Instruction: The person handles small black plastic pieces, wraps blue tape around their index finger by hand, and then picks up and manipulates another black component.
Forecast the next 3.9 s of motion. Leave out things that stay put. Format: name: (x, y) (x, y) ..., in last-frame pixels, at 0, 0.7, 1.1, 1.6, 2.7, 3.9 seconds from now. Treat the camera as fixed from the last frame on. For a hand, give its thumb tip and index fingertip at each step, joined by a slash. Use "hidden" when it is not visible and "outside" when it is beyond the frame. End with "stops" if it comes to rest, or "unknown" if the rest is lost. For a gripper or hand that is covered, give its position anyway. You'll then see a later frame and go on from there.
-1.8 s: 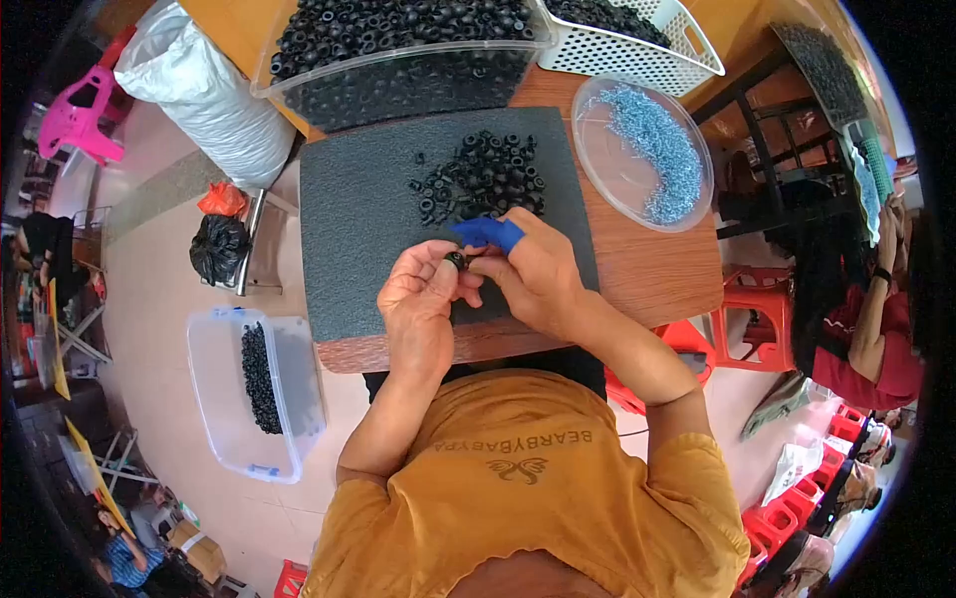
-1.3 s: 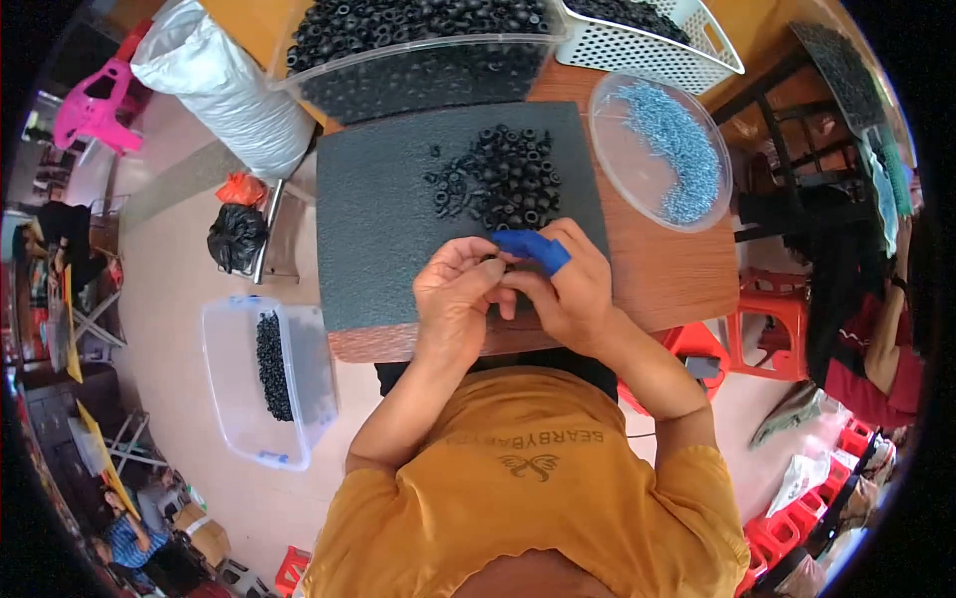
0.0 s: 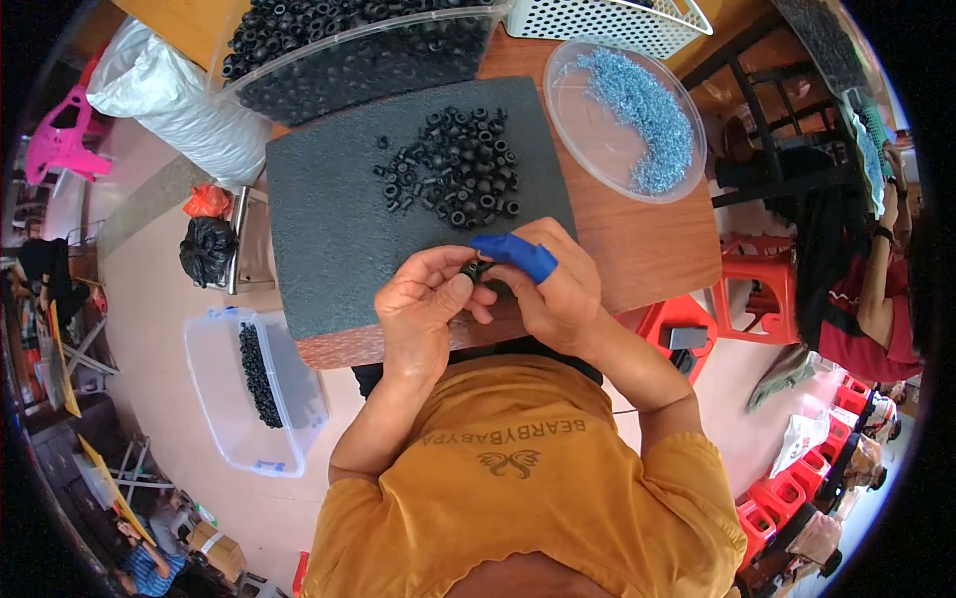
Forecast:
right hand: (503, 267)/(497, 248) (505, 268)/(501, 247) (504, 267)/(496, 251) (502, 266)/(501, 250) (503, 273)/(495, 254) (493, 291)/(503, 252)

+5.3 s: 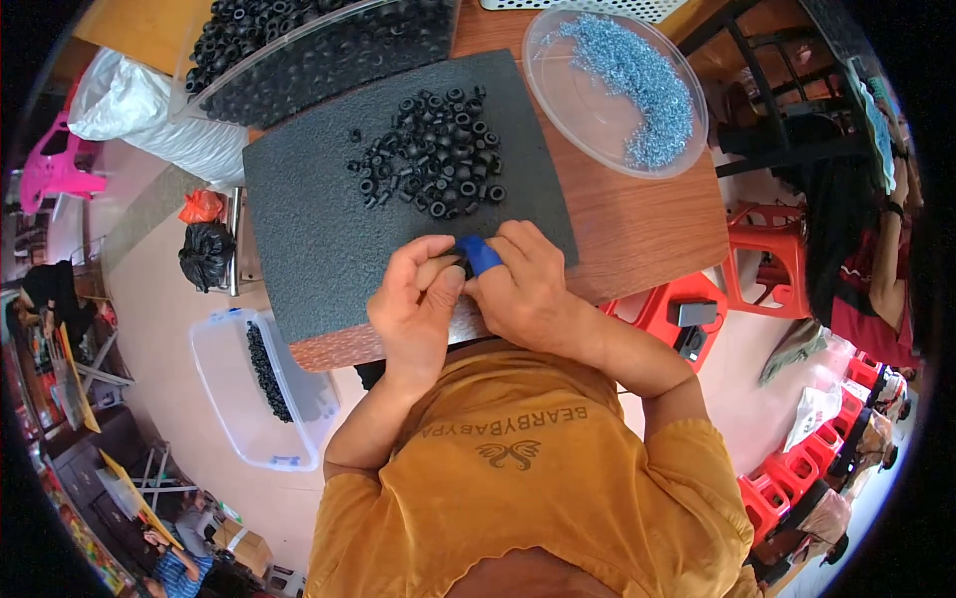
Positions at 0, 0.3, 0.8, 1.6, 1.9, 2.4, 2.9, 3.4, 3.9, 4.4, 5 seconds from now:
left hand: (454, 270)/(440, 242) (445, 263)/(450, 249) (448, 269)/(453, 256) (450, 270)/(454, 254) (456, 275)/(459, 255) (455, 270)/(462, 257) (447, 256)/(455, 250) (460, 264)/(467, 263) (456, 262)/(459, 261) (457, 259)/(456, 255) (457, 269)/(467, 260)
right hand: (478, 281)/(494, 279) (472, 277)/(491, 265) (472, 283)/(491, 272) (473, 276)/(494, 273) (473, 274)/(481, 271) (475, 273)/(485, 258) (480, 271)/(477, 255) (485, 284)/(486, 267) (473, 296)/(484, 265) (468, 297)/(475, 256) (477, 286)/(498, 279)

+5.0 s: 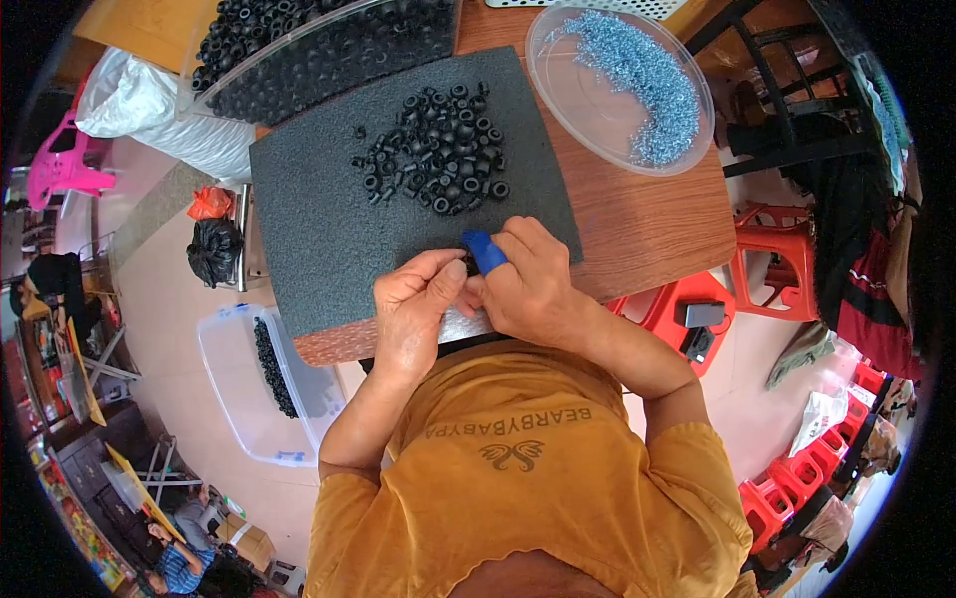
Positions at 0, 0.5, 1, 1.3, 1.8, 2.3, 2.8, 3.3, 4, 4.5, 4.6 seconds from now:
black plastic cord stopper: (469, 265) (459, 266) (454, 269) (453, 265) (452, 259) (541, 97) hidden hidden hidden hidden hidden
left hand: (460, 266)/(470, 257) (450, 257)/(461, 257) (448, 262)/(462, 263) (445, 260)/(456, 259) (426, 257)/(449, 258) (361, 226)/(363, 214) (347, 150)/(361, 122) (362, 187)/(369, 165) (355, 212)/(346, 196) (351, 218)/(341, 208) (351, 218)/(342, 209)
right hand: (480, 284)/(501, 276) (468, 285)/(495, 279) (479, 293)/(490, 288) (482, 301)/(488, 294) (463, 274)/(487, 275) (528, 117)/(564, 120) outside (627, 99)/(644, 103) (548, 52)/(552, 42) (559, 70)/(574, 67) (559, 71)/(574, 69)

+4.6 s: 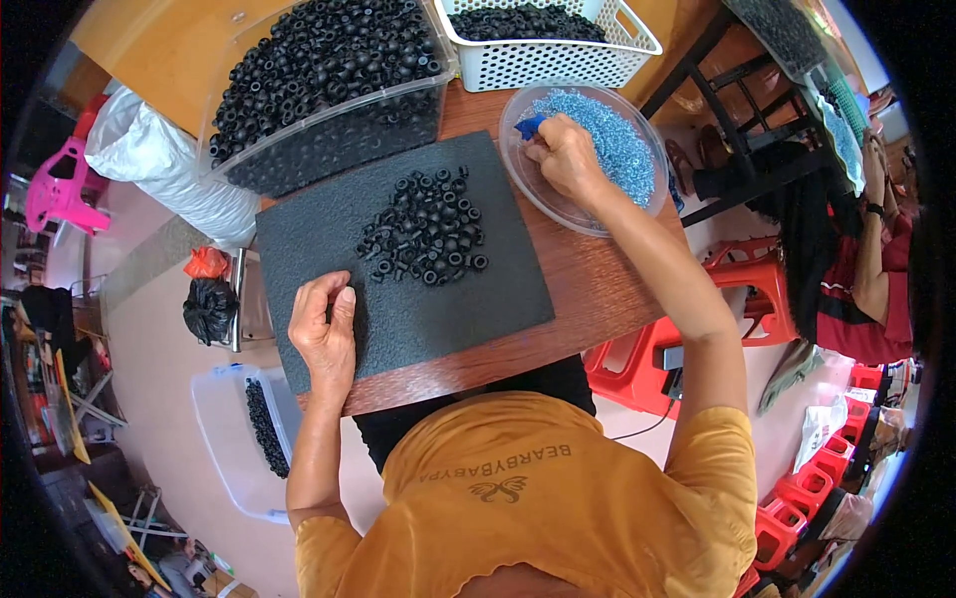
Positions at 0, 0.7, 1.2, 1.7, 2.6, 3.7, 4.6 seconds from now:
small metal spring: hidden hidden (528, 197) (507, 210) (456, 266) (429, 298) hidden
left hand: (352, 287)/(343, 278) (364, 280)/(357, 263) (384, 278)/(387, 255) (376, 277)/(384, 254) (387, 275)/(390, 255) (409, 308)/(403, 286) (433, 319)/(420, 299)
right hand: (530, 147)/(542, 144) (537, 157)/(550, 154) (552, 200)/(548, 196) (541, 215)/(523, 215) (483, 261)/(478, 260) (461, 295)/(450, 288) (453, 318)/(445, 312)

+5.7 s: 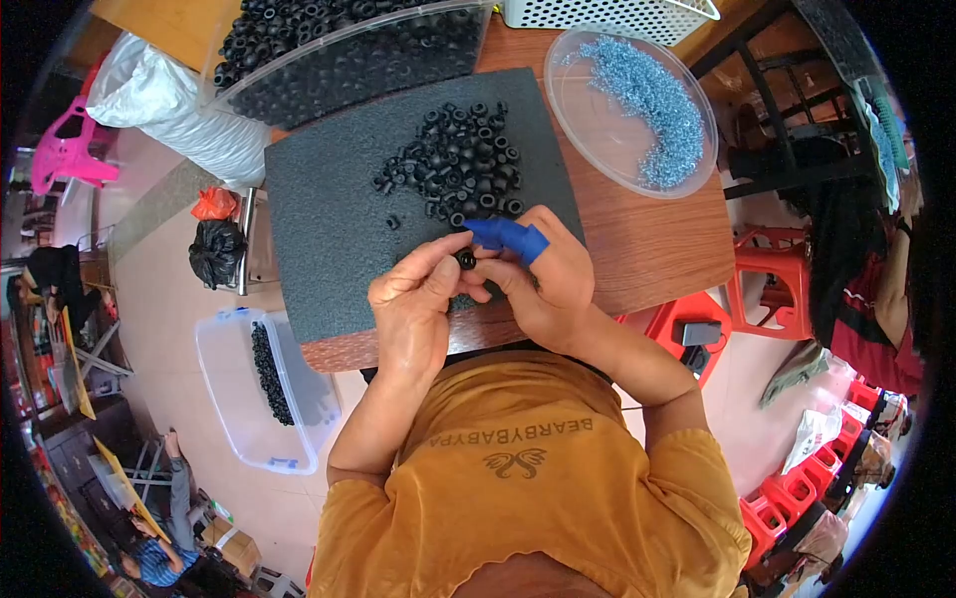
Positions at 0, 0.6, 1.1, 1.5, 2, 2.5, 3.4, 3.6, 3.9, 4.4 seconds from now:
round black plastic shell: (465, 260) (476, 271) (466, 269) (418, 280) (390, 289) (391, 287) (424, 270) (439, 276) (451, 280) (468, 282)
small metal spring: hidden hidden (472, 269) (423, 278) (394, 286) hidden hidden hidden hidden hidden
small black plastic plunger: (393, 223) (393, 223) (393, 223) (393, 223) (393, 223) (407, 238) (439, 272) (450, 275) (463, 277) (480, 279)
left hand: (461, 262)/(464, 240) (471, 274)/(472, 249) (457, 271)/(463, 247) (410, 279)/(419, 262) (381, 287)/(390, 272) (378, 285)/(390, 270) (412, 270)/(418, 253) (423, 274)/(433, 256) (441, 277)/(442, 258) (458, 281)/(456, 261)
right hand: (492, 266)/(486, 236) (495, 260)/(494, 228) (543, 214)/(541, 245) (522, 258)/(518, 227) (458, 249)/(436, 218) (416, 230)/(405, 219) (459, 278)/(449, 253) (470, 273)/(461, 255) (482, 278)/(472, 260) (496, 278)/(487, 257)

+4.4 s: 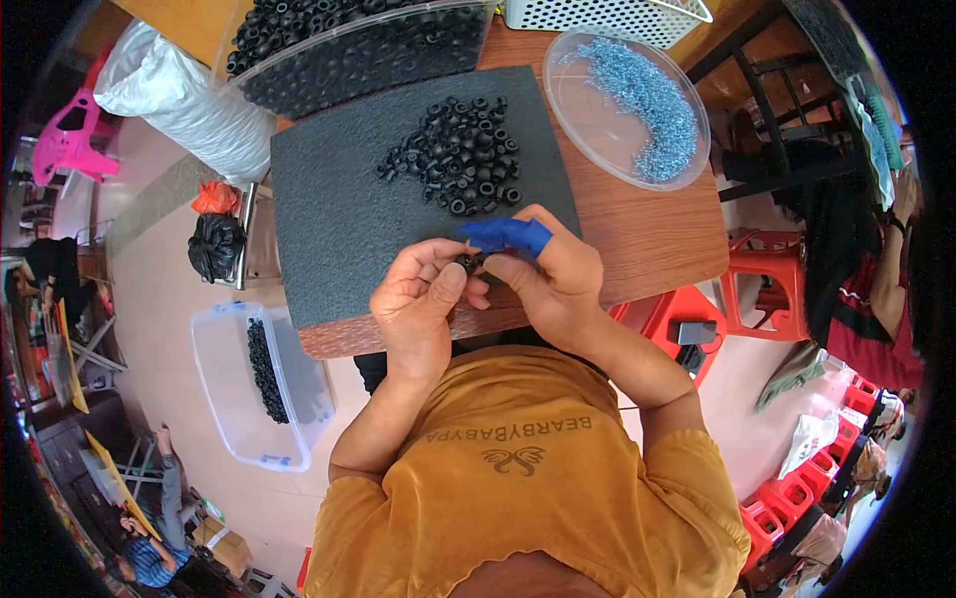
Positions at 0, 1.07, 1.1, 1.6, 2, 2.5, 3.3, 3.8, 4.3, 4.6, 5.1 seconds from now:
round black plastic shell: (468, 265) (472, 267) (474, 267) (479, 270) (479, 277) (480, 276) (482, 274) (480, 274) (474, 281) (476, 285) (482, 290)
left hand: (457, 264)/(456, 246) (467, 269)/(463, 249) (469, 269)/(464, 249) (475, 271)/(477, 251) (479, 276)/(482, 260) (476, 272)/(480, 261) (467, 266)/(471, 260) (462, 273)/(475, 265) (468, 285)/(475, 272) (470, 288)/(473, 274) (481, 298)/(480, 285)
right hand: (495, 261)/(487, 239) (497, 262)/(489, 245) (497, 263)/(489, 245) (499, 261)/(493, 248) (498, 265)/(493, 253) (496, 282)/(486, 250) (482, 289)/(493, 265) (489, 285)/(495, 253) (488, 295)/(491, 263) (495, 302)/(514, 295) (524, 312)/(527, 310)

